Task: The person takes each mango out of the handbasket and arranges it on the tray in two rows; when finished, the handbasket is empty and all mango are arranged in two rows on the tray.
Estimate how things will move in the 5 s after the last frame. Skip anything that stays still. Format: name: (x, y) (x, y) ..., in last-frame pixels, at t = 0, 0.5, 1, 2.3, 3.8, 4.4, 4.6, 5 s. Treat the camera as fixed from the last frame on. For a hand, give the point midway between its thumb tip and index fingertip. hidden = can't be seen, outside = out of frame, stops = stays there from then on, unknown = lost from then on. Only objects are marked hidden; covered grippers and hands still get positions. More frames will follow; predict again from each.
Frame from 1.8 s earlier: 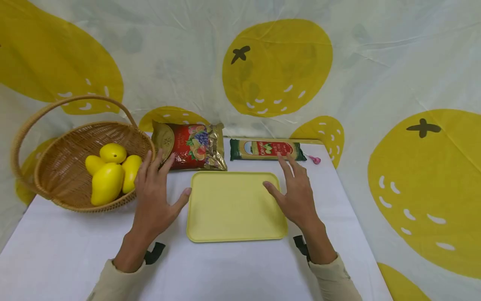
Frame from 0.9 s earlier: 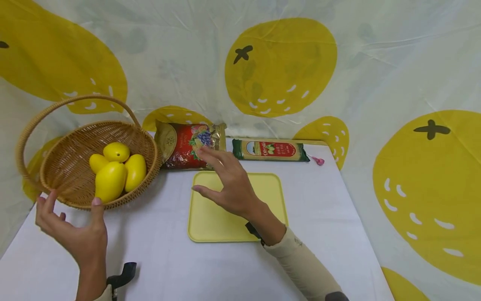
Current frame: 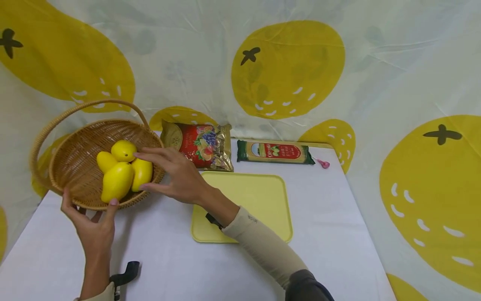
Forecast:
yellow mango: (117, 182) (119, 185) (118, 186) (121, 185) (193, 165) (219, 176) (220, 179) (217, 181)
yellow mango: (107, 162) (107, 162) (107, 162) (98, 179) (105, 180) stops
yellow mango: (141, 173) (142, 175) (138, 185) hidden (141, 175) stops
right hand: (141, 174) (126, 178) (115, 179) (122, 181) (205, 163) (230, 172) (231, 174) (228, 176)

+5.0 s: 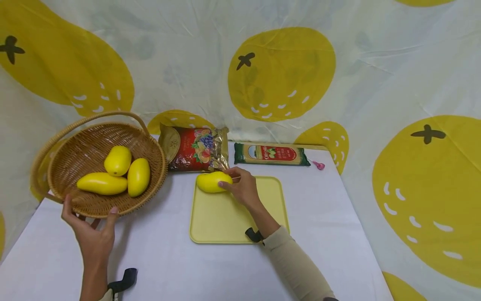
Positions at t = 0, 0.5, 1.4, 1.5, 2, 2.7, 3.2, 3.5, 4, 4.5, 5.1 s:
yellow mango: (138, 177) (138, 177) (139, 177) (139, 178) (138, 178) (138, 180) (137, 183) (137, 184) (136, 186) (137, 188) (134, 193)
right hand: (225, 178) (226, 177) (186, 166) (178, 164) (143, 161) (120, 159) (111, 158) (110, 160) (110, 162) (102, 166) (106, 170)

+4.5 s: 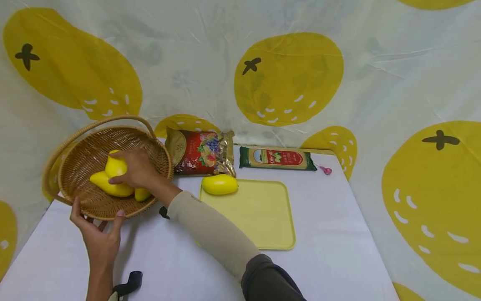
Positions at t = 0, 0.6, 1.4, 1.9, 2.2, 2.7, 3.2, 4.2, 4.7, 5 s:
yellow mango: (117, 166) (119, 168) (149, 173) (176, 180) (195, 179) (222, 182) (250, 189) (260, 189) stops
right hand: (110, 168) (113, 172) (144, 181) (174, 186) (195, 185) (225, 188) (255, 193) (272, 193) stops

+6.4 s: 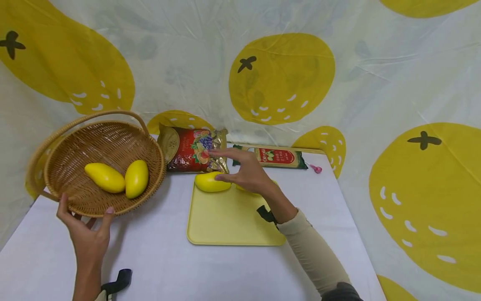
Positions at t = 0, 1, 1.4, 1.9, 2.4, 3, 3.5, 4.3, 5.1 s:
yellow mango: (105, 177) (105, 178) (106, 178) (106, 178) (105, 178) (104, 178) (102, 178) (90, 180) (100, 174)
yellow mango: (137, 179) (136, 180) (137, 180) (135, 182) (135, 188) (136, 181) (137, 177) (138, 173) hidden
right hand: (216, 166) (153, 165) (133, 167) (108, 171) (102, 170) (101, 171) (97, 175) (88, 182) (100, 174)

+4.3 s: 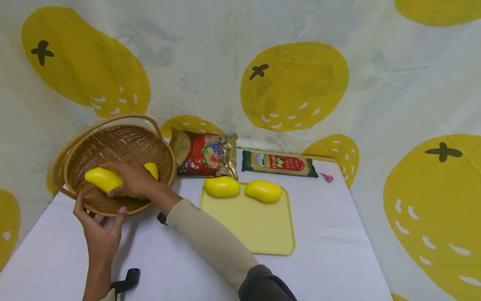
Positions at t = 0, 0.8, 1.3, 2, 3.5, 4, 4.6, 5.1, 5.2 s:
yellow mango: (105, 180) (117, 174) (132, 177) (163, 185) (222, 198) (220, 207) (218, 213) (225, 214) (225, 214)
yellow mango: (150, 174) hidden hidden (143, 189) (147, 181) stops
right hand: (104, 181) (114, 173) (129, 176) (158, 182) (220, 199) (221, 208) (220, 212) (217, 206) (215, 203)

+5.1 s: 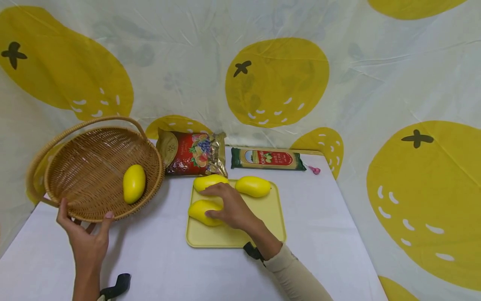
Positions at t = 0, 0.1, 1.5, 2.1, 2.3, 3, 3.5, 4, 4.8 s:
yellow mango: (134, 184) (134, 184) (134, 185) (132, 186) (132, 187) (129, 190) (122, 192) (120, 193) (127, 183)
right hand: (207, 204) (205, 201) (129, 180) (124, 186) (125, 188) (126, 192) (121, 193) (117, 193) (125, 186)

